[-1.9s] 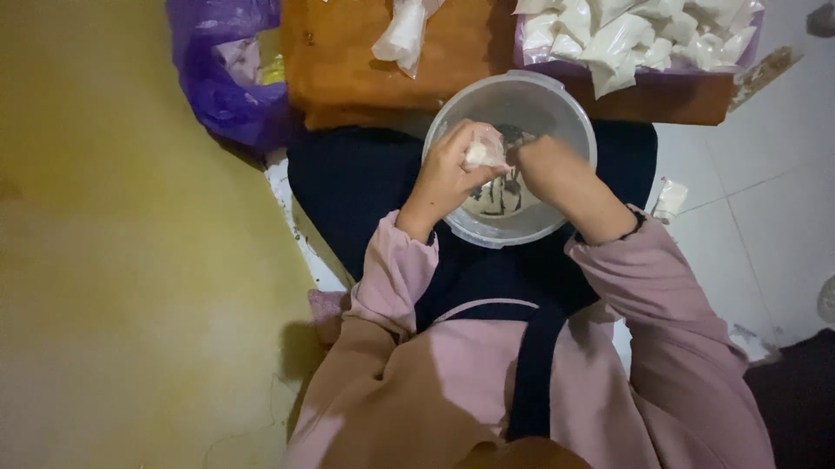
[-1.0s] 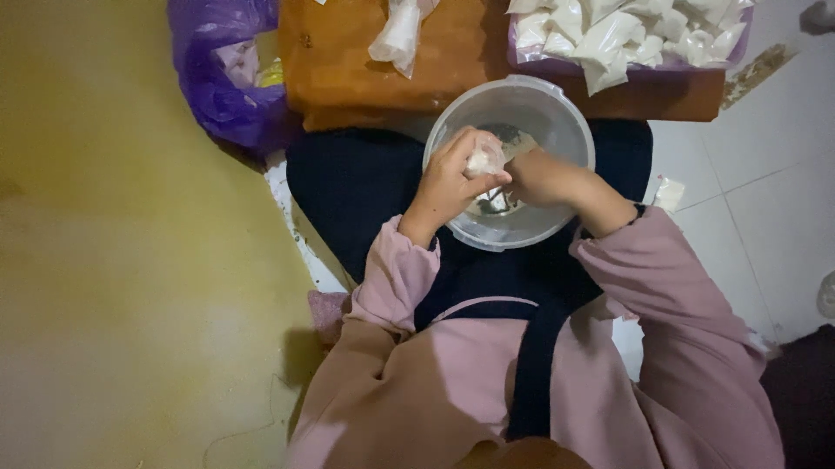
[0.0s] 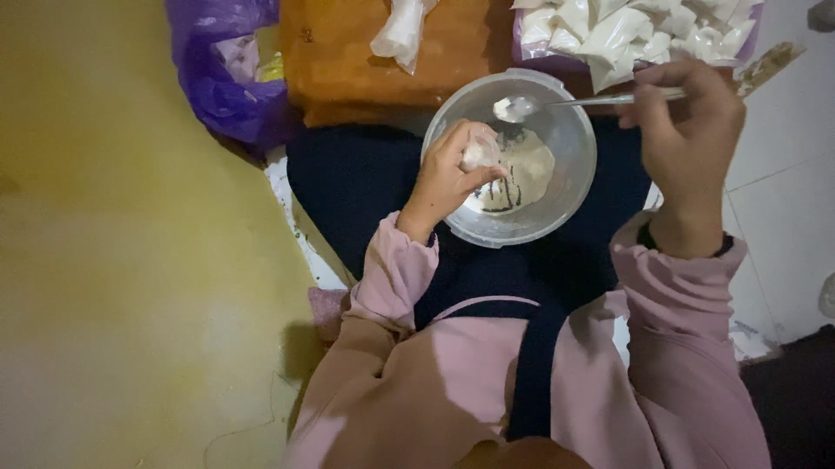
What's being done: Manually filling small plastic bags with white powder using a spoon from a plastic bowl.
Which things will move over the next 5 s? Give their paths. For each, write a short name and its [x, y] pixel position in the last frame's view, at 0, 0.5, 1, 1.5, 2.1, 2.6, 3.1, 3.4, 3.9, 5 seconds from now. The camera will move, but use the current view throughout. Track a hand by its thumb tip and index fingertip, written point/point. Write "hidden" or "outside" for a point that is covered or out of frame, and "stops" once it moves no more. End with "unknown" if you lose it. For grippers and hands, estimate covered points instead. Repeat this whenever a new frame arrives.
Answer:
long metal spoon: [581, 102] [600, 120] [562, 152] [533, 147] [503, 187] [503, 187] [499, 193] [510, 145] [597, 103] [607, 142]
left hand: [510, 174]/[492, 141] [510, 169]/[493, 142] [509, 164]/[491, 143] [511, 162]/[490, 146] [513, 163]/[489, 147] [515, 165]/[488, 148] [513, 166]/[490, 148] [509, 167]/[488, 147] [505, 165]/[483, 139] [499, 155]/[489, 140]
right hand: [644, 87]/[642, 75] [664, 109]/[669, 97] [596, 153]/[601, 171] [544, 144]/[543, 142] [524, 178]/[524, 172] [523, 179]/[525, 181] [499, 176]/[502, 182] [523, 149]/[513, 141] [653, 96]/[661, 86] [624, 135]/[632, 151]

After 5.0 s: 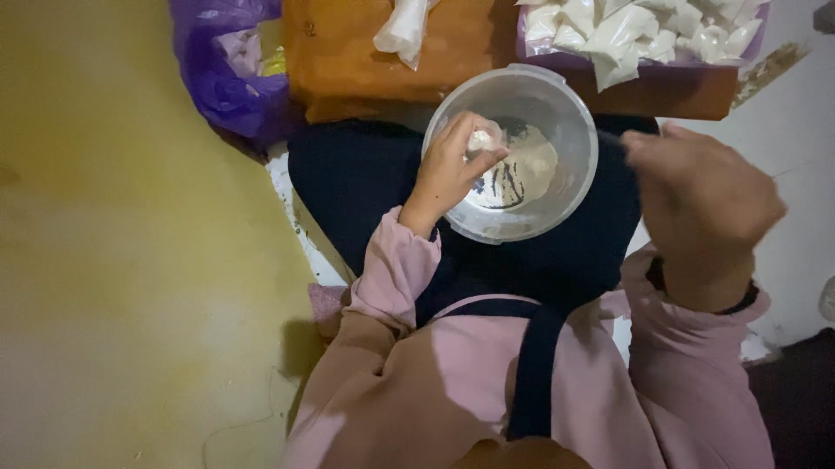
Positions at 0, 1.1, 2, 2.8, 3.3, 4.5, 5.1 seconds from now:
long metal spoon: [612, 139] [513, 181] [501, 191] [555, 104] [607, 108] [546, 142] [518, 140]
left hand: [502, 153]/[492, 138] [516, 162]/[490, 133] [521, 174]/[493, 140] [511, 169]/[487, 134] [509, 166]/[494, 137] [507, 156]/[491, 130] [510, 158]/[485, 139]
right hand: [628, 133]/[637, 148] [525, 175]/[530, 174] [511, 176]/[506, 176] [604, 110]/[592, 99] [673, 105]/[680, 94] [573, 153]/[558, 127] [531, 145]/[530, 152]

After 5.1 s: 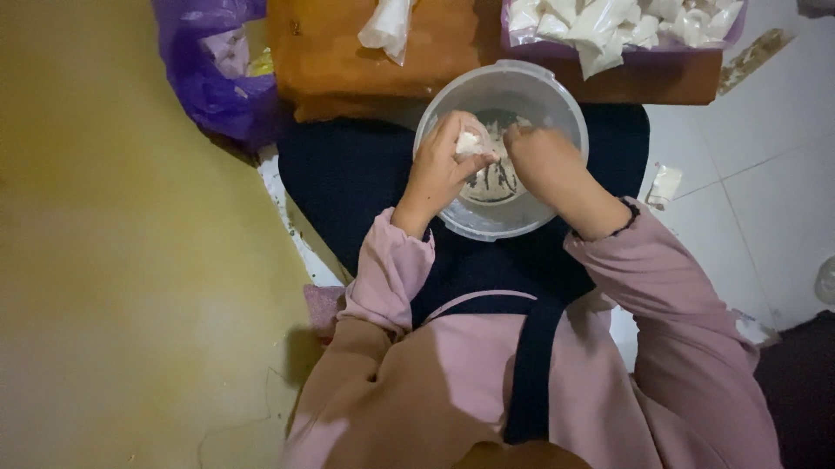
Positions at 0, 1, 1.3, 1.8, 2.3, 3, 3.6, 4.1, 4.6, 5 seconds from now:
long metal spoon: [510, 137] [504, 174] [494, 182] [522, 122] [595, 91] [579, 125] [521, 156] [564, 134] [514, 125] [500, 170]
right hand: [523, 142]/[523, 148] [518, 162]/[516, 163] [506, 163]/[496, 159] [551, 122]/[543, 113] [658, 90]/[651, 73] [625, 119]/[622, 104] [559, 180]/[549, 176] [601, 150]/[584, 128] [522, 140]/[520, 139] [510, 164]/[508, 165]

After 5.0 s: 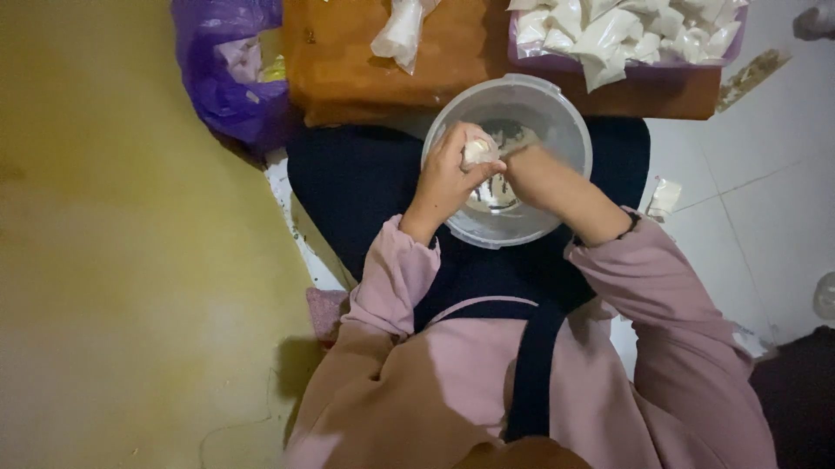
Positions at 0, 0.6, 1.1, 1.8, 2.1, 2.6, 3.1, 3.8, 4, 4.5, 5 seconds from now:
long metal spoon: [504, 180] [489, 191] [498, 146] [498, 183] [497, 188] [498, 191] [551, 117] [587, 122] [573, 128] [518, 157] [553, 136]
right hand: [513, 174]/[511, 175] [483, 165]/[488, 170] [520, 156]/[523, 162] [518, 179]/[519, 184] [513, 184]/[515, 180] [516, 152]/[503, 152] [605, 115]/[590, 98] [636, 111]/[638, 97] [614, 117]/[617, 101] [548, 176]/[540, 169] [578, 151]/[567, 142]

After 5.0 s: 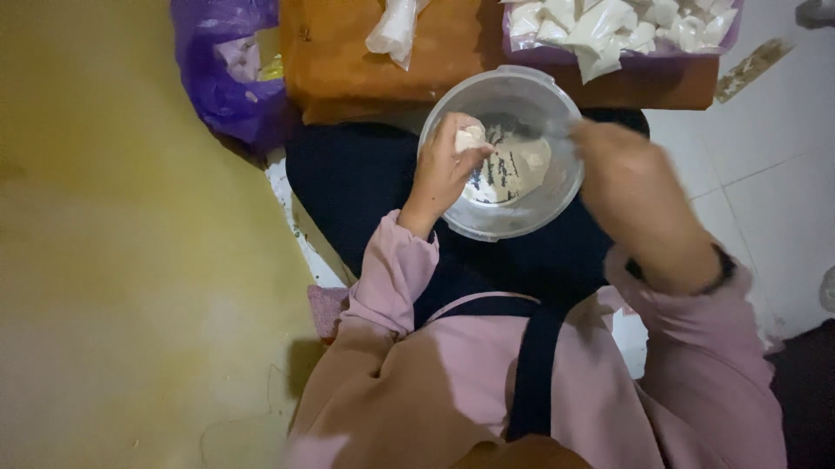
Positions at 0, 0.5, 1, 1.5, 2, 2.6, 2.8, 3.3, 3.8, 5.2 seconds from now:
long metal spoon: [551, 129] [483, 181] [486, 179] [490, 179] [504, 135] [588, 97] [588, 112] [517, 161] [570, 133] [502, 166]
right hand: [575, 144]/[564, 135] [491, 150]/[492, 155] [506, 181]/[508, 186] [504, 173]/[506, 171] [522, 132]/[509, 125] [640, 82]/[643, 68] [636, 102]/[641, 87] [537, 163]/[526, 167] [597, 136]/[589, 125] [510, 160]/[509, 153]

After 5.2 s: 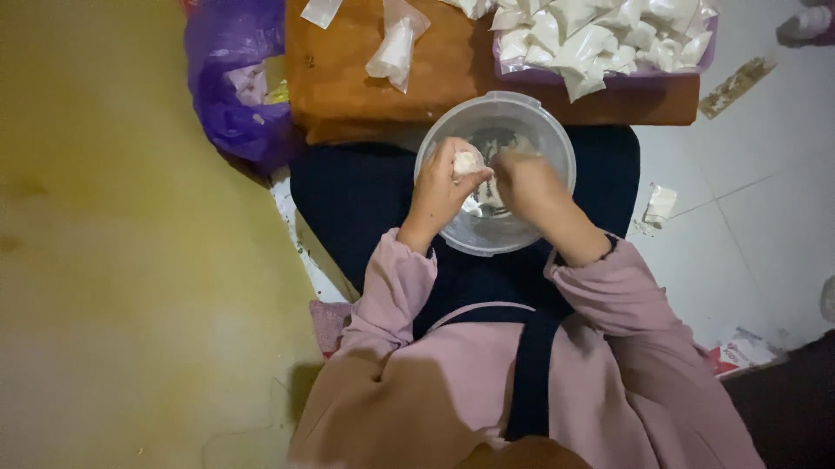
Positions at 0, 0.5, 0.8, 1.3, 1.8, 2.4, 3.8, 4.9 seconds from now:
small clear plastic bag of white powder: [467, 163] [480, 164] [494, 166] [485, 165] [480, 164] [486, 160] [482, 165] [483, 167]
left hand: [496, 172]/[467, 156] [490, 185]/[477, 158] [481, 167]/[484, 159] [468, 157]/[471, 164] [465, 153]/[466, 159] [480, 161]/[475, 155] [482, 165]/[478, 152] [471, 163]/[451, 153]
right hand: [501, 178]/[500, 171] [496, 160]/[501, 160] [513, 152]/[511, 153] [500, 146]/[499, 149] [495, 153]/[499, 143] [500, 149]/[507, 140] [486, 160]/[490, 135] [500, 156]/[500, 133]

